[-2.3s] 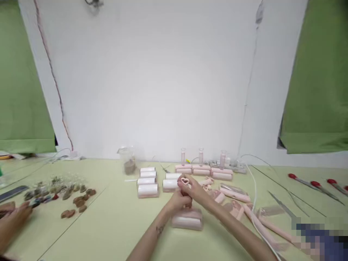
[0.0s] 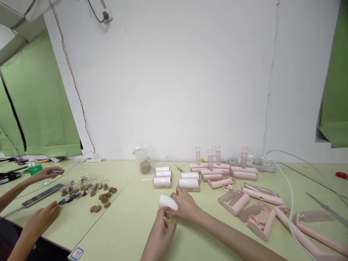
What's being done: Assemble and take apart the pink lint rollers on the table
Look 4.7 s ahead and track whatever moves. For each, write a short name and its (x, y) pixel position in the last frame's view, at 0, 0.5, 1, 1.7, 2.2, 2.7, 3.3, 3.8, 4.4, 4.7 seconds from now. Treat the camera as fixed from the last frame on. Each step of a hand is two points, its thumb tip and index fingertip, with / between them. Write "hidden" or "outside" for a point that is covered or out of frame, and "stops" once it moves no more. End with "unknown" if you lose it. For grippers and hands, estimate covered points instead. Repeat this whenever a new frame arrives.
white lint roll: (169, 202) (212, 211) (223, 206) (224, 205) (221, 226) (202, 197) (212, 209) (209, 216) (197, 207) (199, 209)
translucent pink roller cover: (167, 208) (205, 206) (190, 186) (185, 202) stops
translucent pink roller handle: hidden hidden hidden hidden hidden hidden hidden hidden (219, 176) (230, 196)
round pink roll end plug: hidden hidden hidden (202, 188) (206, 199) (207, 204) (209, 211) (206, 235) (197, 225) hidden
round pink roll end plug: hidden hidden (212, 208) (214, 212) (216, 212) (219, 212) hidden hidden hidden hidden
left hand: (174, 217)/(170, 211) (210, 198)/(202, 189) (190, 182)/(180, 171) (202, 187)/(202, 185) (204, 195)/(209, 193) (193, 191)/(192, 181) (213, 219)/(199, 192) (211, 195)/(212, 197) (198, 190)/(199, 193) (201, 192)/(201, 194)
right hand: (171, 211)/(171, 199) (215, 198)/(202, 200) (227, 191)/(216, 193) (221, 188)/(211, 196) (211, 199)/(204, 217) (224, 186)/(207, 192) (211, 208)/(213, 186) (217, 202)/(212, 179) (217, 179)/(217, 177) (223, 187)/(223, 187)

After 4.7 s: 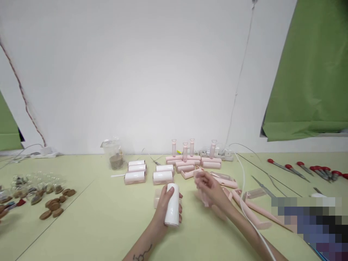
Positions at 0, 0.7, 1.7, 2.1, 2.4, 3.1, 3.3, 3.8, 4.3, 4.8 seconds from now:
white lint roll: (172, 204) (170, 202) (172, 203) (172, 203) (173, 203) (173, 204) (173, 204) (180, 198) (180, 202) (182, 210)
pink roller frame: (207, 190) (204, 191) (205, 183) (207, 185) (207, 186) (211, 186) (211, 179) (195, 198) (191, 207) (188, 218)
translucent pink roller handle: (202, 188) (202, 216) stops
left hand: (175, 187)/(175, 188) (172, 185)/(172, 186) (173, 187)/(173, 187) (175, 187)/(173, 187) (176, 187)/(173, 187) (175, 188)/(174, 188) (175, 188)/(173, 189) (176, 182)/(176, 182) (189, 195)/(178, 182) (188, 224)/(186, 195)
right hand: (196, 179)/(196, 179) (206, 179)/(210, 184) (199, 179)/(203, 180) (200, 177)/(204, 179) (202, 176)/(204, 177) (204, 175)/(204, 175) (207, 169)/(207, 169) (190, 183)/(184, 184) (188, 191)/(184, 189) (193, 211)/(190, 209)

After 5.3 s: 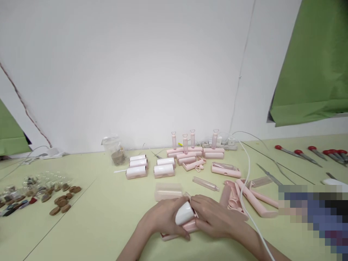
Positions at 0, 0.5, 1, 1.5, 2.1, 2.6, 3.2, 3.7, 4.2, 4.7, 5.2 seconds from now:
white lint roll: (184, 214) (183, 209) (175, 193) (167, 191) (173, 206) (185, 208) (184, 209) (212, 157) (187, 201) (185, 205) (185, 209)
translucent pink roller cover: (168, 191) (168, 191) (169, 195) (170, 199) (174, 210) (186, 211) (184, 213) (212, 160) (187, 205) (185, 209) (185, 212)
pink roller frame: (188, 227) (190, 221) (185, 188) (166, 183) (173, 196) (184, 198) (182, 200) (212, 150) (186, 192) (184, 197) (184, 200)
translucent pink roller handle: (196, 215) (196, 215) (196, 215) (196, 215) (196, 212) (176, 190) (174, 188) (217, 139) (187, 181) (181, 188) (179, 194)
pink hanging loop cap: (199, 167) (199, 167) (199, 167) (199, 167) (199, 167) (199, 167) (199, 167) (199, 167) (199, 167) (199, 166) (184, 163)
left hand: (193, 243)/(193, 205) (189, 231)/(192, 201) (180, 201)/(170, 170) (162, 205)/(161, 188) (164, 213)/(164, 194) (175, 216)/(174, 194) (176, 217)/(173, 196) (174, 217)/(170, 189) (167, 192)/(168, 186) (174, 213)/(170, 187) (190, 181)/(187, 171)
right hand: (199, 219)/(194, 218) (197, 212)/(198, 207) (185, 191)/(182, 181) (161, 186)/(159, 182) (202, 205)/(206, 202) (182, 188)/(185, 186) (181, 191)/(184, 188) (211, 144)/(215, 144) (184, 179)/(187, 172) (195, 166)/(194, 164) (185, 162)/(182, 164)

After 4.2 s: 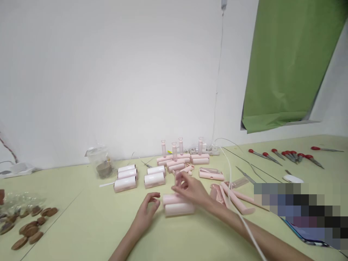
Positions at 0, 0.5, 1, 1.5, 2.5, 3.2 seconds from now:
white lint roll: (179, 208) (177, 214) (177, 216) stops
translucent pink roller cover: (179, 212) (177, 218) stops
pink roller frame: (178, 199) (176, 205) (177, 207) stops
translucent pink roller handle: (179, 185) (175, 190) (175, 189) (174, 190) (174, 195) (175, 194)
pink hanging loop cap: (189, 174) (188, 173) (175, 171) (173, 176) (171, 176) (174, 175)
left hand: (159, 201)/(160, 196) (167, 223)/(162, 196) (181, 188)/(178, 178) (182, 190)/(180, 192) (182, 189)/(180, 193) (181, 194)/(176, 196)
right hand: (176, 186)/(178, 179) (185, 173)/(184, 170) (176, 169)/(173, 172) (172, 177)/(174, 181) (170, 179)/(165, 176) (166, 182)/(153, 185)

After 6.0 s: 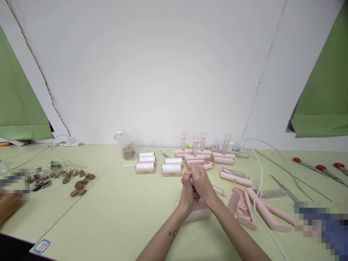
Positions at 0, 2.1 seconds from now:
pink hanging loop cap: (191, 179) (198, 187)
left hand: (185, 169)/(191, 189) (196, 191)/(198, 195)
right hand: (190, 168)/(188, 178) (181, 183)/(177, 192)

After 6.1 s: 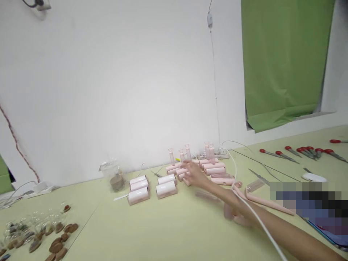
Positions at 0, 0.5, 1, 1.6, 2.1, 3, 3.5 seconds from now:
white lint roll: (166, 188) (167, 195) (181, 194) (196, 201) (201, 199) (197, 211) (198, 220)
translucent pink roller cover: (167, 194) (168, 201) (178, 195) (185, 195) (174, 192) (178, 196) (178, 196)
round pink roll end plug: hidden hidden hidden hidden hidden (178, 196) (185, 201)
round pink roll end plug: hidden hidden hidden hidden (191, 203) (190, 218) (191, 228)
right hand: (186, 174)/(181, 167) (171, 200)/(165, 191) (179, 188)/(175, 186) (197, 191)/(189, 199) (201, 191)/(191, 192) (194, 199)/(186, 207) (194, 205)/(187, 218)

